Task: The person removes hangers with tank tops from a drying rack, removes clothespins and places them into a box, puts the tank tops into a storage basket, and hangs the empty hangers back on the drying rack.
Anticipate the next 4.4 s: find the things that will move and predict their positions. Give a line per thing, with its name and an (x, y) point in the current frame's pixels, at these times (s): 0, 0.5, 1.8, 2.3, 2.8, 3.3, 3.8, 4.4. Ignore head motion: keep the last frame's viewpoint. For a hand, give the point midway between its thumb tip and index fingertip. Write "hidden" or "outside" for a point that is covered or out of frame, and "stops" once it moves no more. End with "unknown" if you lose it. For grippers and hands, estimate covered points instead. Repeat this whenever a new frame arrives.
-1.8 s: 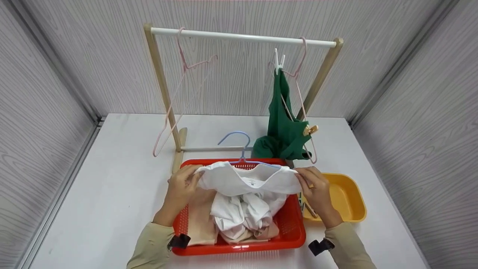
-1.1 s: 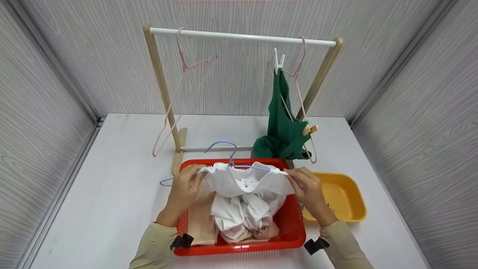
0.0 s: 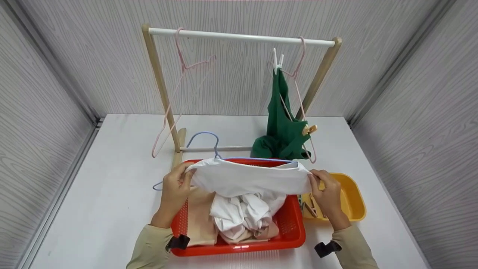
white tank top: (246, 187) (245, 187) (241, 197) stops
blue wire hanger: (217, 157) (218, 157) (230, 165) (234, 168) (235, 169) (238, 167) stops
left hand: (193, 164) (193, 164) (204, 170) (208, 173) (208, 172) (210, 169) stops
right hand: (305, 171) (301, 177) (263, 228) (265, 225) (271, 211) (283, 183) (284, 173) (286, 174)

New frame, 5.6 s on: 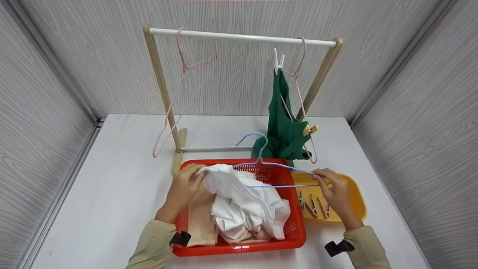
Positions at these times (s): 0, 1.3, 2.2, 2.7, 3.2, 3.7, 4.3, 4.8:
blue wire hanger: (259, 161) (285, 149) (309, 134) (285, 128) (257, 130) (248, 118) (255, 85) (251, 68)
left hand: (204, 167) (193, 167) (200, 179) unknown
right hand: (310, 171) (335, 168) (351, 165) (331, 162) (311, 161) (301, 152) (299, 129) (289, 116)

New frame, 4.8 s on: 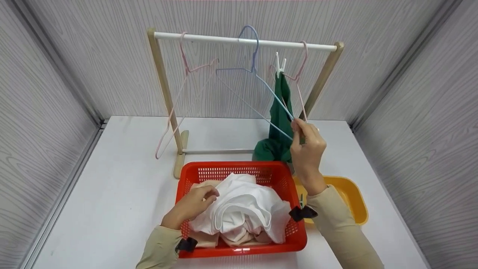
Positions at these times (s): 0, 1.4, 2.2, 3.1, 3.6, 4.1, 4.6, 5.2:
blue wire hanger: (252, 71) (238, 76) stops
left hand: (214, 193) (214, 195) (219, 193) (223, 190) (225, 189) (227, 190) (229, 190) (240, 185)
right hand: (290, 119) (256, 133) (275, 144) (312, 138) (307, 136) (307, 136) (307, 137) (311, 137)

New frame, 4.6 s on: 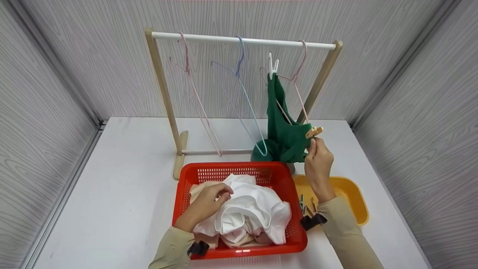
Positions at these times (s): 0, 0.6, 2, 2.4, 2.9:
pink wire hanger: (294, 81) (301, 78) (304, 78) (308, 78) hidden
wooden clothespin: (314, 132) (318, 132) (320, 138) (324, 140) hidden
left hand: (228, 191) (240, 186) (276, 155) (264, 149) unknown

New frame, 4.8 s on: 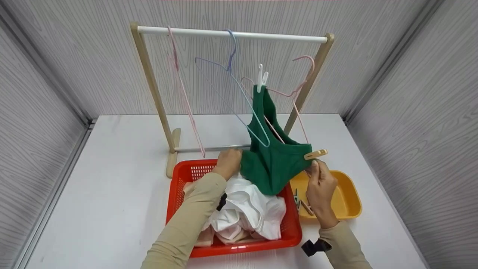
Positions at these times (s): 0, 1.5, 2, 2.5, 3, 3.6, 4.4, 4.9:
pink wire hanger: (291, 96) (295, 97) (296, 98) (286, 107) (287, 111) (279, 119) (268, 131) (267, 136)
green tank top: (270, 159) (268, 156) (264, 157) (257, 168) (252, 173) (254, 178) (256, 186) (248, 188)
wooden clothespin: (315, 155) (318, 154) (318, 155) (314, 159) (317, 162) (319, 166) (317, 176) (320, 177)
white clothespin: (261, 78) (265, 79) (264, 81) (255, 93) (254, 98) (241, 109) (227, 125) (224, 131)
left hand: (236, 156) (234, 134) (239, 132) (238, 168) (226, 206) (233, 191) (249, 161) (218, 146)
right hand: (307, 157) (310, 157) (311, 157) (306, 162) (310, 165) (313, 169) (310, 178) (313, 180)

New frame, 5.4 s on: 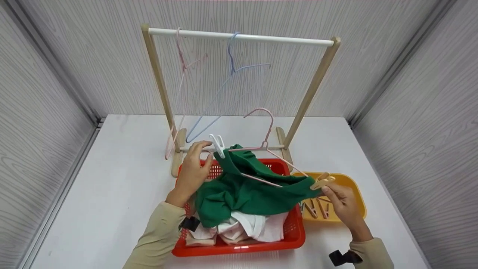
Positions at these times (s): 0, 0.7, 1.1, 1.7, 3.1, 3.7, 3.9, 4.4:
pink wire hanger: (264, 147) (255, 148) (255, 152) (254, 152) (257, 155) (256, 150) stops
wooden clothespin: (322, 182) (313, 175) (309, 175) (309, 172) (311, 175) (315, 172) (322, 167) (330, 165)
white clothespin: (218, 146) (205, 155) (204, 158) stops
left hand: (210, 146) (203, 161) (201, 163) stops
right hand: (316, 183) (307, 178) (307, 174) (305, 167) (305, 171) (311, 169) (319, 166) (327, 159)

